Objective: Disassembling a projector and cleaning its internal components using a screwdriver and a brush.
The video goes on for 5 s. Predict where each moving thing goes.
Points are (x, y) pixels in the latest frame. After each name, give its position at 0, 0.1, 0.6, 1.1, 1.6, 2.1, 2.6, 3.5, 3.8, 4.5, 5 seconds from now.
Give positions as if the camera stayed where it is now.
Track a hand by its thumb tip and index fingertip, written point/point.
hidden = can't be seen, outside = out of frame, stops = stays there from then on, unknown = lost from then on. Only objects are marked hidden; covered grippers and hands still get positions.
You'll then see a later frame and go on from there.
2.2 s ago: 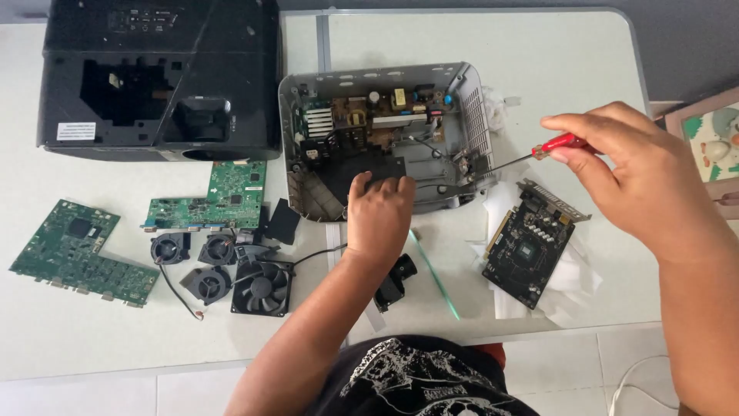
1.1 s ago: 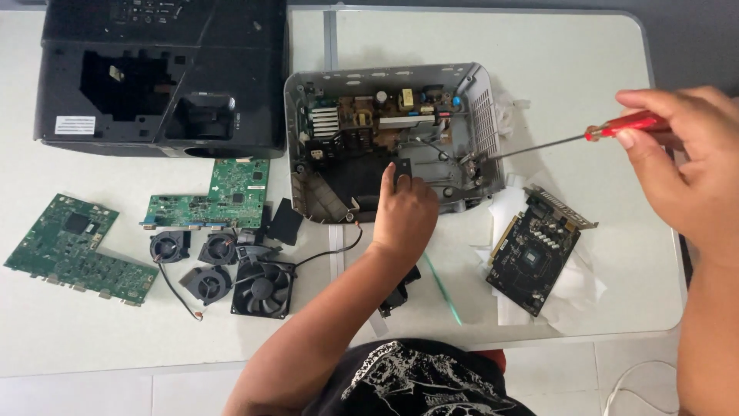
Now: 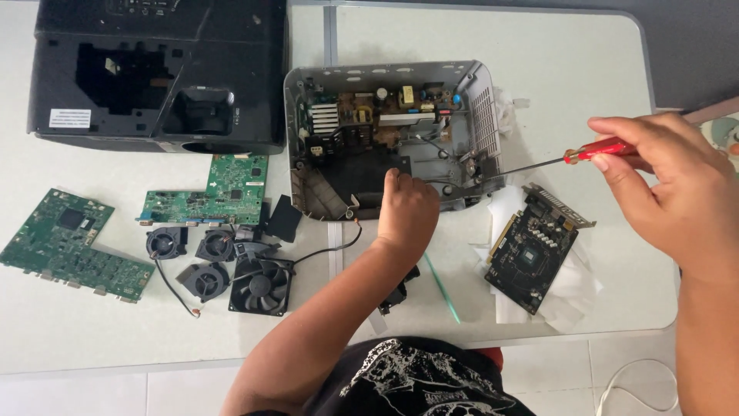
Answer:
red-handled screwdriver: (554, 161) (554, 161) (542, 165) (539, 163) (542, 165) (544, 169) (546, 167) (536, 172) (530, 171) (544, 157) (535, 159)
left hand: (419, 198)/(419, 198) (418, 199)/(419, 200) (410, 199)/(414, 211) (410, 200)/(415, 212) (408, 201)/(414, 214) (404, 200)/(413, 214) (408, 201)/(415, 210) stops
right hand: (603, 153)/(596, 121) (600, 152)/(596, 122) (567, 162)/(582, 156) (582, 152)/(565, 145) (621, 154)/(563, 154) (591, 165)/(559, 161) (573, 167)/(576, 159) (573, 174)/(551, 164) (595, 160)/(545, 165) (574, 136)/(606, 126) (589, 152)/(574, 136)

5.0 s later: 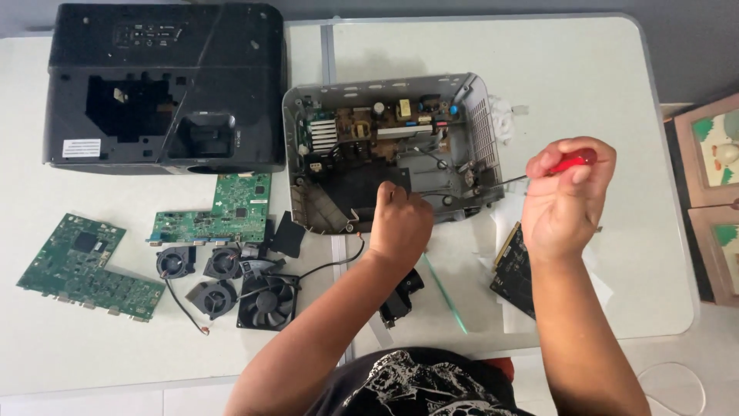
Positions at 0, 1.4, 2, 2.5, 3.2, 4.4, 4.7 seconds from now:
left hand: (407, 216)/(415, 221) (404, 216)/(413, 223) (405, 217)/(413, 223) (418, 210)/(422, 218) (477, 190)/(475, 191) (513, 181)/(515, 185) (516, 189)/(512, 185)
right hand: (581, 169)/(567, 151) (589, 150)/(550, 174) (597, 163)/(559, 151) (580, 176)/(571, 154) (587, 181)/(579, 169) (553, 173)/(557, 160) (538, 175)/(546, 170)

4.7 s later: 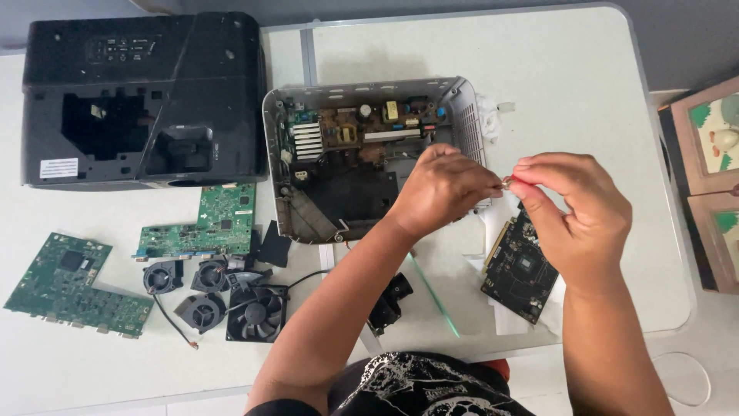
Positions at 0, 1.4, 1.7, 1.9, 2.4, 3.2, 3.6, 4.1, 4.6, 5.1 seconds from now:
red-handled screwdriver: (505, 183) (517, 181) (527, 182) (525, 183) (526, 181) (558, 170) (510, 140) (507, 138) stops
left hand: (499, 191)/(495, 187) (446, 195)/(451, 160) (352, 231)/(355, 210) (333, 221)/(352, 217) (410, 253)/(414, 225) (393, 244)/(400, 231) stops
right hand: (516, 179)/(523, 174) (530, 179)/(557, 168) (546, 177)/(565, 174) (546, 178)/(549, 173) (547, 181)/(573, 157) (603, 165)/(625, 146) (547, 131)/(548, 113) (546, 128)/(547, 108) (549, 130)/(553, 109) (531, 134)/(545, 106)

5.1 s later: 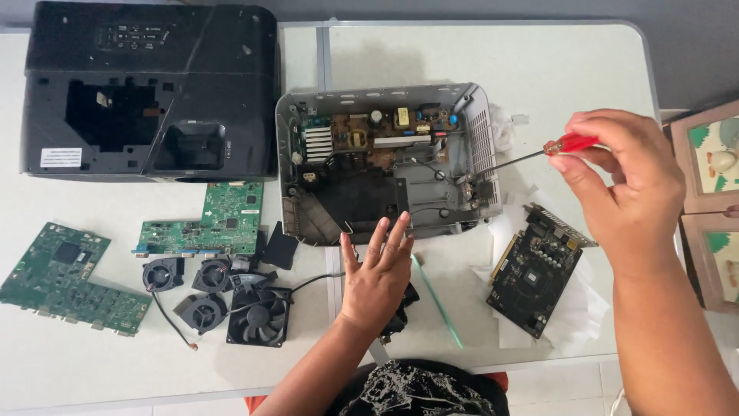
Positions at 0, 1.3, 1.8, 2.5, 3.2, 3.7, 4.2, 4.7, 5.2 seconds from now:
red-handled screwdriver: (533, 155) (536, 157) (535, 159) (523, 158) (530, 146) (515, 164) (530, 159) (517, 145) (500, 160)
left hand: (403, 252)/(413, 238) (400, 253)/(410, 237) (399, 254)/(410, 236) (399, 255)/(410, 235) (399, 251)/(408, 235) (397, 257)/(409, 240) (397, 252)/(408, 236) (386, 264)/(418, 231) (391, 250)/(405, 225)
right hand: (557, 156)/(575, 130) (554, 150)/(581, 139) (558, 142)/(592, 151) (598, 150)/(579, 126) (618, 113)/(587, 126) (569, 126)/(546, 172) (622, 124)/(576, 152) (573, 119)/(563, 122) (576, 135)/(531, 173)

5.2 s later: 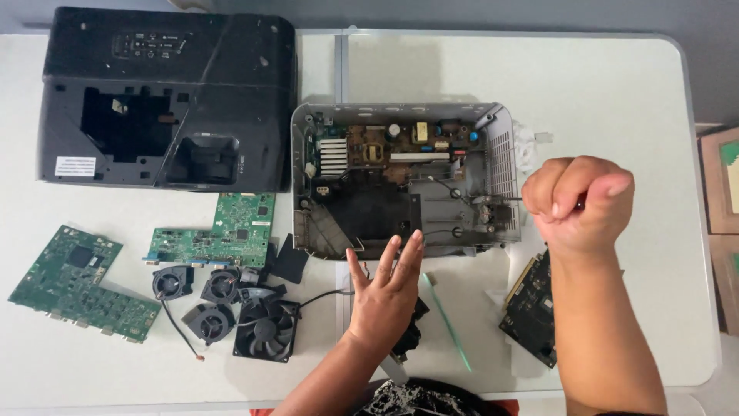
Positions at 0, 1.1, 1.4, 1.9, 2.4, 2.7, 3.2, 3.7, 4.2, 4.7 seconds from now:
red-handled screwdriver: (531, 200) (546, 191) (569, 183) (585, 294) (502, 285) (492, 263) (481, 262) stops
mint green toothbrush: (448, 322) (448, 322) (448, 322) (448, 322) (448, 322) (448, 322) (448, 322) (448, 322) (489, 350) (523, 257)
left hand: (405, 272)/(421, 247) (407, 270)/(421, 243) (403, 272)/(420, 243) (426, 276)/(429, 260) (421, 327)/(423, 312) (410, 336)/(413, 323) (388, 327)/(388, 316) (419, 231)/(418, 223) (461, 211)/(467, 200) (461, 217)/(458, 206)
right hand: (620, 182)/(562, 211) (633, 170)/(597, 181) (670, 161)/(642, 163) (700, 236)/(685, 251) (580, 257)/(562, 256) (549, 226)/(550, 229) (539, 287)/(533, 275) (474, 352)/(482, 331) (519, 376)/(508, 359) (537, 298)/(538, 269)

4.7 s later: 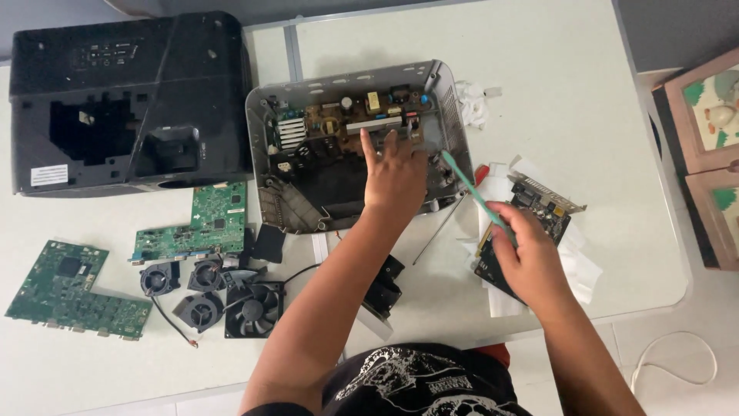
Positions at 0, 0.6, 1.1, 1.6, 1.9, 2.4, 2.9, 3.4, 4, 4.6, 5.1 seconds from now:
mint green toothbrush: (476, 194) (503, 178) (480, 167) (480, 156) (479, 133) (484, 123) (477, 122) (470, 118) (448, 132) (440, 150) (458, 140)
left hand: (421, 173)/(417, 164) (433, 157)/(438, 153) (422, 150)/(424, 150) (382, 252)/(366, 199) (389, 254)/(366, 200) (389, 255)/(367, 201) (389, 251)/(366, 199) (389, 252)/(368, 199) (385, 249)/(365, 199) (388, 257)/(367, 201) (387, 256)/(368, 200)
right hand: (493, 230)/(491, 203) (525, 215)/(518, 190) (500, 197)/(498, 178) (525, 184)/(505, 160) (542, 139)/(501, 130) (542, 110)/(507, 114) (543, 107)/(504, 115) (527, 112)/(494, 112) (488, 140)/(465, 127) (465, 172)/(462, 168) (468, 156)/(470, 142)

